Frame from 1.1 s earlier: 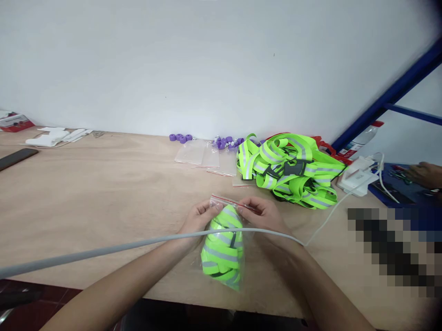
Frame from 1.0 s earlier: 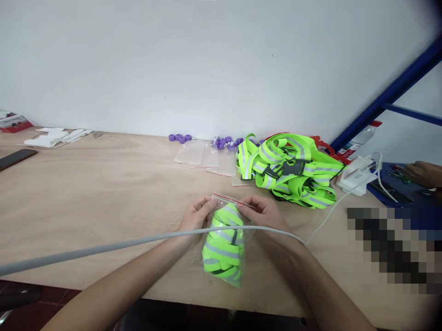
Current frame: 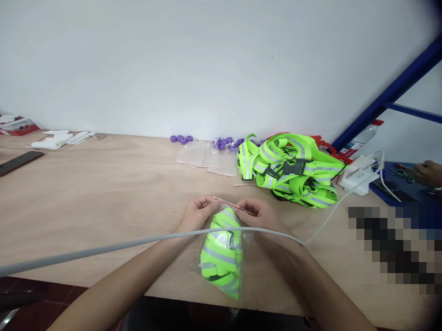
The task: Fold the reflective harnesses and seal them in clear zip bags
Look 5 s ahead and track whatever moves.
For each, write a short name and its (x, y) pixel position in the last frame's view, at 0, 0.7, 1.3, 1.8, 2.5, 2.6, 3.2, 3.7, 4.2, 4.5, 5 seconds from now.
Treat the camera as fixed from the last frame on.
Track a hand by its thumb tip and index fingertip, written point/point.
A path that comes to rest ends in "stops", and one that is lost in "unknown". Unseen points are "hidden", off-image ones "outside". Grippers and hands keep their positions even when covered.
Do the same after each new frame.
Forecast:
zip bag with folded neon harness: (222, 249) (221, 252) (219, 233) (210, 236) (211, 234) (210, 234) (212, 233) (208, 236) (206, 239) (170, 201) (155, 183)
left hand: (223, 201)/(221, 205) (228, 206)/(227, 210) (221, 206)/(222, 210) (219, 211)/(220, 215) (218, 210)/(218, 215) (217, 209)/(215, 215) (209, 203)/(208, 206) (207, 204)/(202, 214) (211, 230)/(217, 210) (169, 193)/(173, 192) (163, 205)/(165, 185)
right hand: (232, 211)/(236, 216) (229, 212)/(233, 218) (232, 209)/(233, 217) (224, 208)/(221, 216) (230, 211)/(229, 218) (230, 211)/(230, 218) (234, 208)/(234, 215) (235, 212)/(230, 214) (236, 211)/(233, 224) (235, 217)/(227, 197) (225, 217)/(221, 210)

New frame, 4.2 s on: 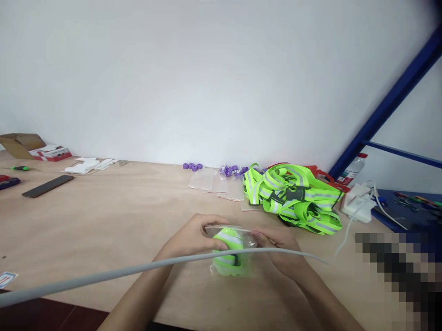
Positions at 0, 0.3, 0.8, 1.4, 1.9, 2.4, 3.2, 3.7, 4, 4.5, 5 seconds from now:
zip bag with folded neon harness: (229, 251) (196, 218) (175, 205) (177, 202) (177, 202) (175, 194) (177, 179) (172, 180) stops
empty clear zip bag: (203, 179) (203, 179) (203, 179) (203, 179) (203, 179) (203, 179) (203, 179) (203, 180) (202, 179) (213, 197) (213, 224)
left hand: (230, 247)/(233, 229) (193, 213)/(193, 213) (180, 226)/(181, 207) (187, 204)/(186, 193) (193, 205)/(188, 194) (182, 196)/(184, 188) (180, 180)/(184, 174) (196, 191)/(199, 181) (200, 185)/(196, 184) (211, 210)/(206, 217) (224, 231)/(220, 239)
right hand: (250, 229)/(247, 244) (249, 237)/(239, 220) (238, 240)/(233, 234) (239, 238)/(237, 241) (239, 239)/(238, 246) (239, 239)/(238, 246) (241, 241)/(239, 248) (238, 237)/(239, 246) (241, 242)/(239, 250) (240, 234)/(231, 226) (235, 238)/(226, 228)

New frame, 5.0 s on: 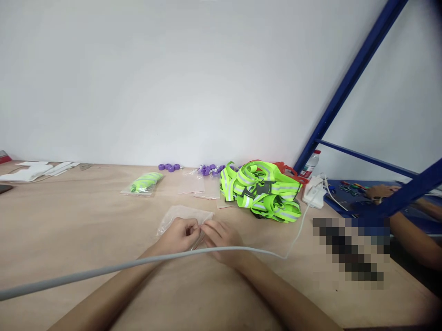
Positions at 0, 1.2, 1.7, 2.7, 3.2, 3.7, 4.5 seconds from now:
empty clear zip bag: (183, 225) (179, 235) (181, 236) (147, 237) (123, 224) (115, 221) (102, 229)
neon reflective harness with black buckle: (257, 186) (257, 186) (257, 186) (257, 186) (257, 186) (257, 184) (244, 192)
left hand: (195, 230)/(191, 239) (203, 235)/(210, 223) (206, 252)/(210, 226) (158, 234)/(158, 222) (129, 221)/(139, 209) (136, 227)/(137, 216) (229, 179)/(232, 186)
right hand: (207, 237)/(197, 227) (208, 255)/(199, 261) (225, 232)/(218, 238) (223, 231)/(217, 237) (240, 197)/(235, 190) (254, 184)/(253, 179) (247, 201)/(243, 192)

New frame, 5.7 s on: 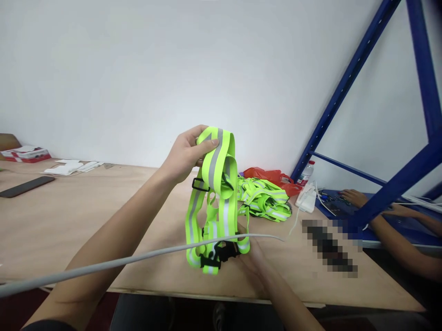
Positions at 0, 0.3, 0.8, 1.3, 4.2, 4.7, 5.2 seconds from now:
neon reflective harness with black buckle: (215, 204) (211, 208) (204, 225) (199, 218) (200, 238) (200, 241) (211, 235)
left hand: (221, 141)/(218, 139) (209, 155)/(204, 155) (198, 194)/(197, 187) (191, 264)/(202, 241) (135, 221)/(139, 216) (199, 307)/(210, 258) (208, 316)/(213, 257)
right hand: (232, 222)/(223, 222) (237, 230)/(225, 230) (242, 262)/(233, 268) (209, 248)/(204, 239) (292, 251)/(289, 243) (229, 212)/(229, 203) (232, 188)/(231, 187)

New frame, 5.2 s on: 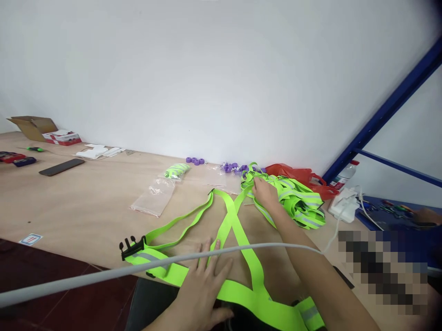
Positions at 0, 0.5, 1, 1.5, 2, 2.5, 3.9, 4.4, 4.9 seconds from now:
neon reflective harness with black buckle: (229, 234) (230, 236) (229, 233) (226, 223) (224, 222) (227, 228) (225, 234) (223, 235) (227, 230)
left hand: (227, 322)/(233, 259) (222, 203)/(219, 199) (213, 187)/(210, 183) (209, 180)/(207, 178) (210, 194)/(204, 185) (208, 191)/(206, 188) (208, 196)/(205, 192) (207, 188)/(205, 183) (216, 180)/(215, 174)
right hand: (255, 186)/(253, 184) (251, 192)/(254, 189) (250, 191)/(252, 188) (248, 190)/(250, 190) (219, 242)/(216, 220) (155, 257)/(167, 238) (143, 262)/(145, 266) (141, 269)/(140, 278) (205, 243)/(199, 241)

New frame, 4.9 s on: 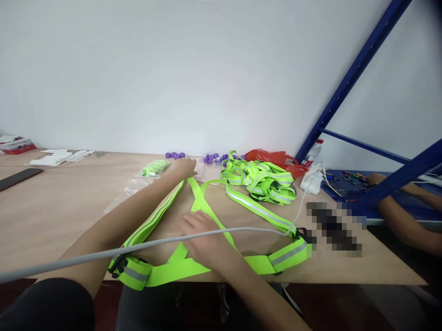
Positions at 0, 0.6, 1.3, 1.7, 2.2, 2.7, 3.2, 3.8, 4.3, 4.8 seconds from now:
neon reflective harness with black buckle: (206, 219) (209, 224) (210, 223) (214, 224) (209, 224) (208, 227) (208, 223) (217, 225) (211, 224) (215, 229)
left hand: (196, 173)/(195, 167) (231, 187)/(232, 183) (234, 179)/(234, 173) (231, 180)/(231, 174) (199, 183)/(202, 176) (228, 310)/(239, 271) (220, 299)/(231, 262) (245, 294)/(252, 259) (217, 250)/(220, 240) (245, 215)/(249, 213)
right hand: (185, 235)/(179, 234) (294, 231)/(296, 222) (291, 247)/(297, 244) (286, 243)/(293, 240) (313, 250)/(314, 243) (309, 251)/(312, 243) (322, 243)/(331, 244) (318, 242)/(314, 230) (322, 245)/(322, 245) (297, 254)/(291, 241)

